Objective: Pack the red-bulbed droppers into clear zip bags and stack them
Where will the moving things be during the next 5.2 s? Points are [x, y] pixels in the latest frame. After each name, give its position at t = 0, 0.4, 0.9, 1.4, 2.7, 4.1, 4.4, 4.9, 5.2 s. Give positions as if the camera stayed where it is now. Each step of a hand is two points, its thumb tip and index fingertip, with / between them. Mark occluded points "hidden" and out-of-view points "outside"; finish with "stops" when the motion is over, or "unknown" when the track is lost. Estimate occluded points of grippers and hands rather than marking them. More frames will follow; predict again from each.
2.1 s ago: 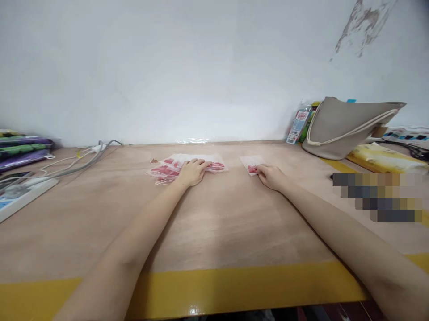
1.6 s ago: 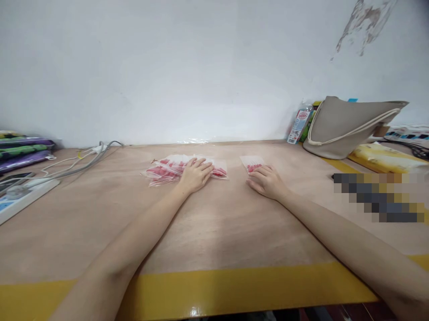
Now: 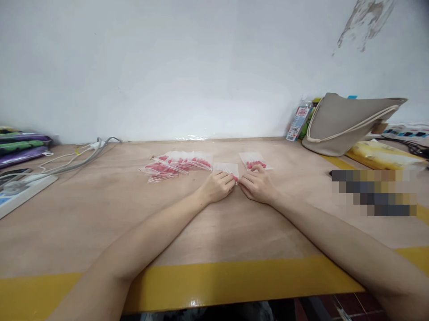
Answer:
clear zip bag of red droppers: [227, 173] [226, 173] [226, 174] [249, 158] [255, 160] [255, 160] [255, 160] [255, 160] hidden
clear zip bag of red droppers: hidden hidden [202, 161] [204, 162] [227, 170] [226, 170] [225, 172] [233, 164] [241, 161]
left hand: [236, 183]/[231, 186] [217, 183]/[214, 184] [216, 182]/[212, 186] [203, 171]/[206, 159] [228, 182]/[231, 176] [212, 176]/[212, 178] [212, 176]/[213, 179] [197, 169]/[200, 158] [196, 167]/[200, 167]
right hand: [242, 182]/[242, 185] [244, 180]/[245, 184] [239, 183]/[239, 180] [260, 162]/[256, 161] [241, 177]/[240, 181] [243, 176]/[242, 179] [239, 180]/[237, 176] [247, 168]/[240, 169] [254, 165]/[248, 163]

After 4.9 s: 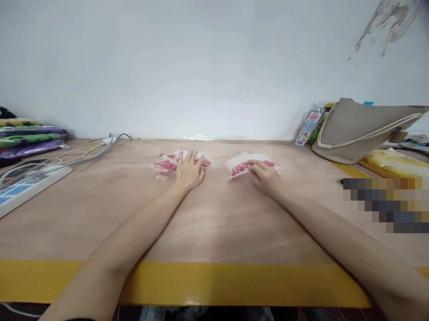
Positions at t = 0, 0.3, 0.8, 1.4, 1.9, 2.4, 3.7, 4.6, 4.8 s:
clear zip bag of red droppers: [240, 165] [247, 163] [248, 161] [248, 161] [248, 161] [248, 161] hidden hidden hidden
clear zip bag of red droppers: [200, 160] [201, 161] [221, 167] [223, 170] [219, 168] [220, 171] [262, 162] stops
clear zip bag of red droppers: hidden hidden hidden hidden hidden [193, 159] [194, 159] [216, 168] [216, 168]
left hand: [203, 168]/[206, 157] [202, 166]/[206, 166] [222, 176]/[224, 175] [230, 181]/[231, 179] [230, 179]/[228, 180] [212, 178]/[209, 179] [196, 168]/[198, 162] [217, 180]/[220, 173] [217, 180]/[220, 175]
right hand: [253, 170]/[246, 170] [261, 167]/[254, 165] [238, 179]/[238, 174] [237, 178]/[236, 180] [233, 177]/[234, 180] [237, 177]/[236, 180] [276, 167]/[273, 163] [231, 176]/[231, 179] [231, 175]/[233, 178]

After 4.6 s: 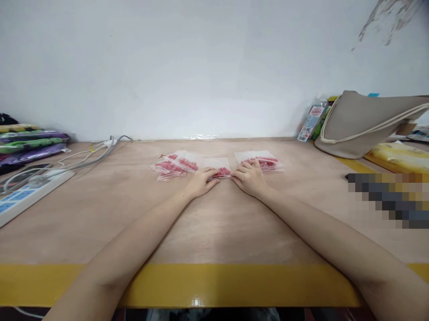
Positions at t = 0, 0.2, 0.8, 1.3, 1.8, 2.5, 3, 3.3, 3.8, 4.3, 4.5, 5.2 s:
clear zip bag of red droppers: [217, 168] [217, 168] [216, 166] [218, 168] [221, 168] [224, 170] [237, 162] [240, 161] stops
clear zip bag of red droppers: hidden hidden hidden hidden hidden [188, 161] [189, 162] [194, 164] [215, 170] [215, 171] [215, 172] [212, 169]
left hand: [219, 180]/[222, 172] [219, 180]/[222, 174] [226, 178]/[226, 178] [227, 176]/[223, 179] [215, 176]/[214, 178] [209, 176]/[211, 179] [196, 173]/[195, 164] [198, 170]/[201, 169] [222, 180]/[224, 175] [218, 184]/[222, 174] [217, 184]/[222, 174] [221, 179]/[220, 181]
right hand: [233, 175]/[233, 178] [233, 174]/[235, 177] [229, 175]/[233, 178] [230, 175]/[233, 178] [236, 175]/[238, 177] [233, 177]/[233, 175] [248, 163]/[247, 168] [247, 171]/[242, 167] [230, 177]/[230, 179] [231, 177]/[230, 179] [229, 177]/[230, 180] [225, 177]/[227, 180]

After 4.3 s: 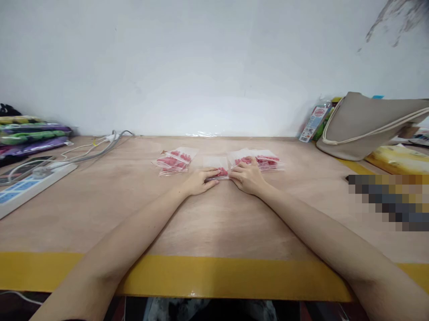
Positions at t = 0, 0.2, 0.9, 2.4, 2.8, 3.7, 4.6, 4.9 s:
clear zip bag of red droppers: [217, 169] [216, 169] [214, 166] [218, 159] [229, 160] stops
clear zip bag of red droppers: hidden hidden [183, 155] [183, 155] [185, 156] [209, 163] stops
left hand: [218, 182]/[223, 172] [218, 181]/[223, 171] [222, 176]/[221, 179] [207, 172]/[205, 162] [183, 163]/[184, 156] [220, 178]/[221, 178] [210, 177]/[212, 174] [216, 176]/[217, 176]
right hand: [232, 175]/[231, 177] [230, 175]/[231, 178] [226, 175]/[227, 178] [230, 161]/[224, 163] [240, 168]/[237, 164] [231, 176]/[230, 175] [221, 174]/[222, 177] [221, 174]/[221, 176]

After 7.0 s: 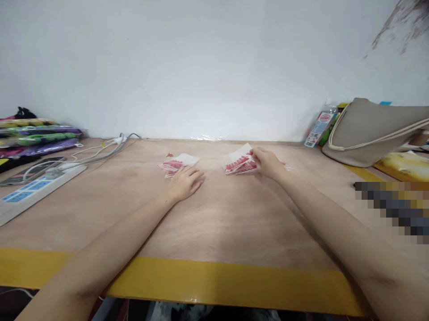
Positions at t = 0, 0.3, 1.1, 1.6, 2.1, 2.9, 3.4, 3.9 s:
clear zip bag of red droppers: [239, 159] [248, 161] [230, 162] stops
clear zip bag of red droppers: [184, 162] [187, 163] [188, 164] [209, 175] [222, 190] [225, 186] stops
left hand: [202, 181]/[204, 175] [193, 169]/[190, 160] [190, 169]/[192, 164] [216, 187]/[217, 180] [226, 208]/[230, 198] [210, 200]/[211, 201] [229, 199]/[229, 201] [218, 195]/[216, 198]
right hand: [254, 158]/[250, 160] [255, 170]/[258, 161] [236, 172]/[239, 158] [227, 180]/[225, 181] [239, 206]/[234, 204] [243, 195]/[245, 202] [232, 199]/[230, 200] [240, 194]/[240, 198]

